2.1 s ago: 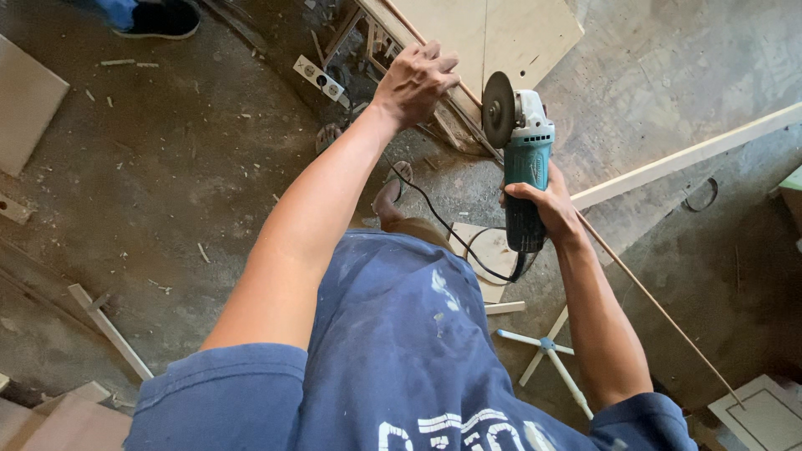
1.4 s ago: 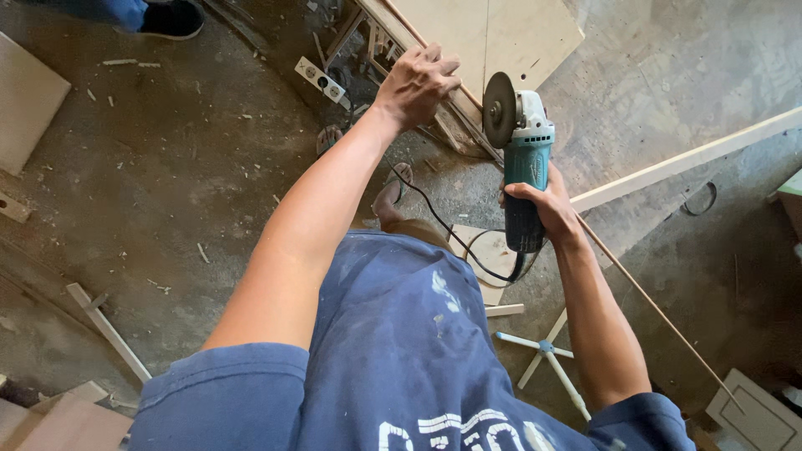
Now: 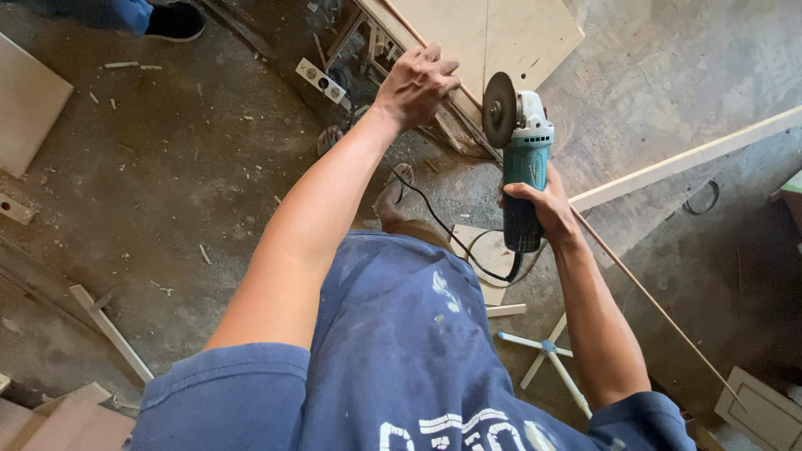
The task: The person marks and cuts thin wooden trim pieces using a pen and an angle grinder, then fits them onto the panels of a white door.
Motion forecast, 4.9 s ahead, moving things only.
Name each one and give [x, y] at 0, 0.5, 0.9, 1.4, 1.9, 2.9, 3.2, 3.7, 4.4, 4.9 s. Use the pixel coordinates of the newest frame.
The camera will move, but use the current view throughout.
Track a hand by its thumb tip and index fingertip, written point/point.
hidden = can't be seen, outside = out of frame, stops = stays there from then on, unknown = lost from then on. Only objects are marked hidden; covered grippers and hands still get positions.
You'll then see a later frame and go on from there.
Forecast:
teal angle grinder: [523, 164] [521, 166] [527, 163] [538, 123] [530, 119] [523, 121] [563, 135] [597, 130] [635, 108] [621, 114]
short thin wooden trim piece: [417, 36] [418, 37] [418, 39] [417, 37] [423, 39] [423, 39] [423, 39] [423, 39] [419, 40] [437, 58]
left hand: [447, 77]/[441, 86] [448, 79]/[442, 88] [446, 80]/[445, 86] [442, 96]/[452, 74] [479, 199]/[463, 189] [470, 211]/[462, 183] [529, 231]/[511, 196] [532, 221]/[526, 176] [448, 84]/[451, 67] [464, 81]/[458, 74]
right hand: [507, 187]/[516, 170] [506, 189]/[515, 168] [512, 187]/[517, 170] [516, 153]/[526, 131] [507, 135]/[500, 129] [515, 133]/[495, 123] [545, 145]/[520, 129] [565, 145]/[558, 143] [608, 104]/[601, 121] [591, 121]/[609, 133]

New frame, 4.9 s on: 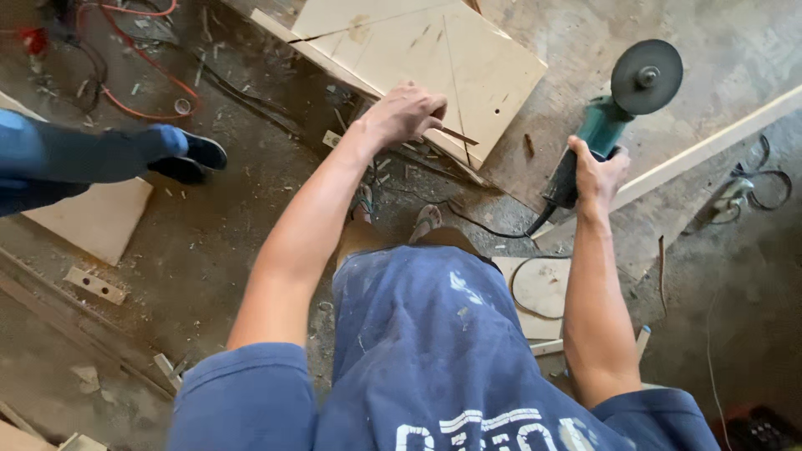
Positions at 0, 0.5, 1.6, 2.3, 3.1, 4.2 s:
teal angle grinder: [601, 128] [606, 125] [543, 149] [543, 149] hidden hidden
short thin wooden trim piece: [411, 115] [384, 123] [47, 151] outside outside outside
left hand: [440, 128]/[433, 124] [429, 139]/[434, 136] [105, 154]/[103, 153] outside outside outside
right hand: [573, 139]/[597, 146] [569, 141]/[597, 149] [213, 127]/[221, 127] [19, 117]/[37, 114] outside outside

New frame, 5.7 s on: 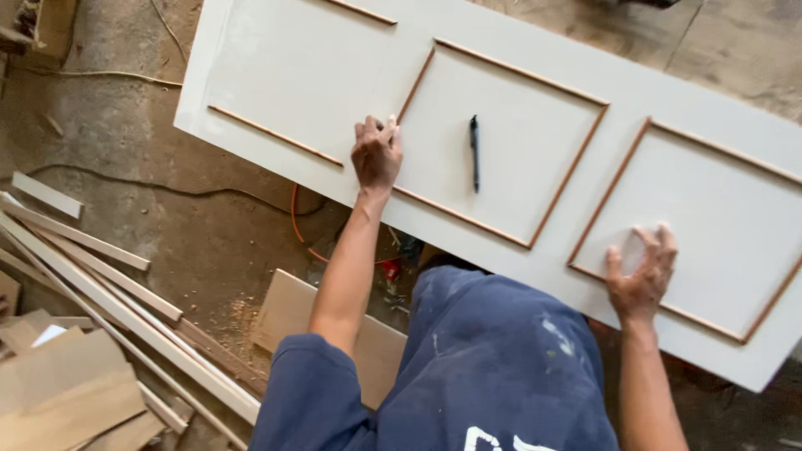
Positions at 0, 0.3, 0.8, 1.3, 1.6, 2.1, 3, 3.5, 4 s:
short thin wooden trim piece: [405, 110] [405, 105] [405, 103] [405, 99] [404, 104] [404, 102] [392, 104] [657, 333] outside
left hand: [395, 128]/[391, 118] [398, 124]/[398, 108] [399, 119]/[400, 104] [400, 116]/[401, 105] [400, 118]/[403, 113] [398, 120]/[396, 111] [392, 105]/[391, 101] [664, 345]/[654, 334] outside
right hand: [616, 249]/[639, 230] [613, 240]/[632, 226] [611, 236]/[629, 220] [611, 233]/[629, 219] [610, 235]/[624, 221] [608, 232]/[625, 218] [615, 263]/[635, 251] outside outside

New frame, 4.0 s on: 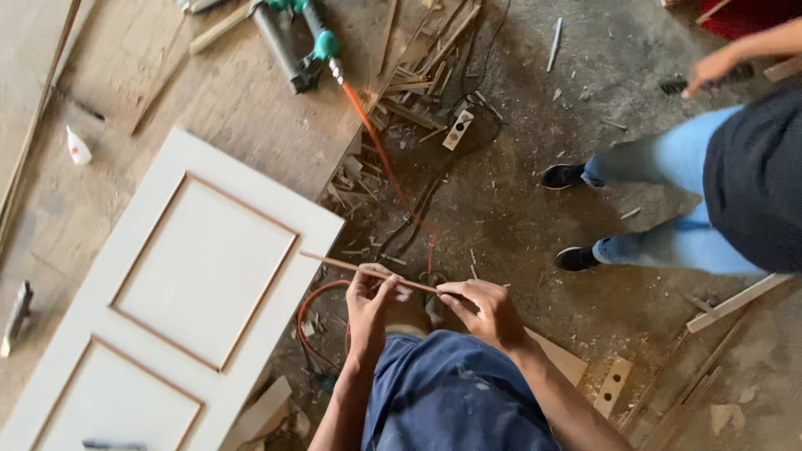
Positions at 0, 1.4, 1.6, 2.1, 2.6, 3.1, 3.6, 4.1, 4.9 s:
short thin wooden trim piece: [376, 273] [469, 234] [470, 231] [464, 203] [463, 212] [459, 211] [460, 212] [454, 203] [439, 43]
left hand: [395, 278]/[388, 274] [524, 208]/[522, 199] [523, 202]/[522, 196] [526, 159]/[525, 155] [523, 166]/[525, 159] [520, 162]/[521, 157] [519, 162]/[519, 157] [510, 153]/[509, 143] outside
right hand: [439, 297]/[434, 290] [569, 173]/[573, 186] [574, 164]/[574, 178] [581, 142]/[572, 140] [569, 179]/[564, 180] [573, 245]/[572, 246] [573, 245]/[572, 246] [581, 250]/[581, 254] [634, 239]/[636, 247]

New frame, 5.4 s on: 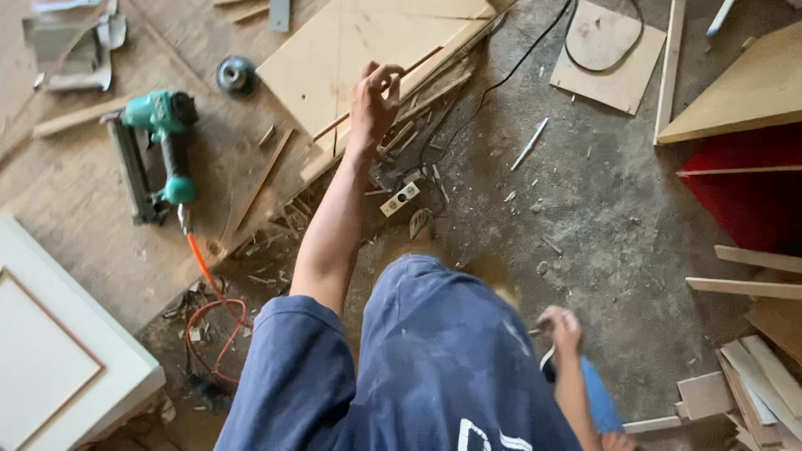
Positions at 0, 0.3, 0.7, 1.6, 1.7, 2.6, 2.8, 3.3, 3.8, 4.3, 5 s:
short thin wooden trim piece: [377, 93] [390, 89] [390, 101] [390, 91] [390, 91] [390, 91] [390, 91] [390, 91] [390, 91] [406, 76] [417, 74]
left hand: [397, 85]/[401, 76] [413, 66]/[415, 57] [424, 54]/[422, 44] outside outside outside outside outside outside [427, 49]/[424, 52] [439, 50]/[435, 49]
right hand: [549, 316]/[545, 318] [575, 207]/[573, 207] outside outside outside outside outside outside outside outside outside

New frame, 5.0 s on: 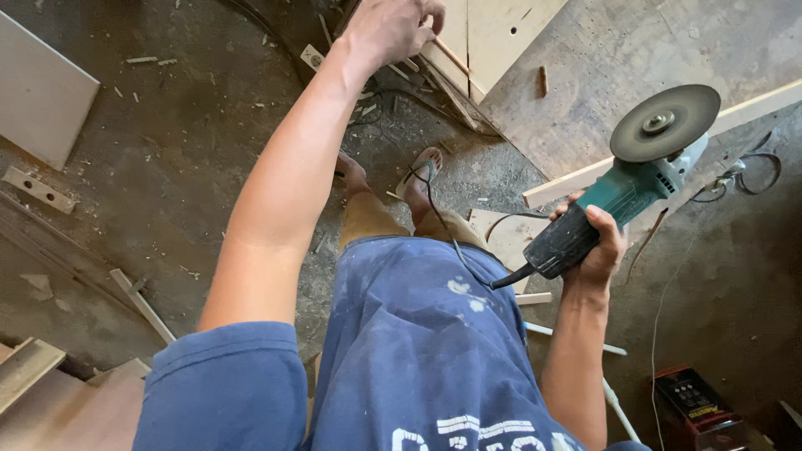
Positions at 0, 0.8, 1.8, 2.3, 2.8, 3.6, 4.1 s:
teal angle grinder: [617, 194] [598, 183] [534, 145] [519, 141] [509, 135] stops
left hand: [432, 38]/[435, 33] [433, 54]/[424, 43] [425, 65]/[448, 53] stops
right hand: [590, 212]/[580, 201] [574, 205]/[567, 193] [514, 174]/[517, 161] [503, 170]/[505, 157] [493, 168]/[496, 155] [494, 166]/[501, 147] [494, 164]/[502, 145]

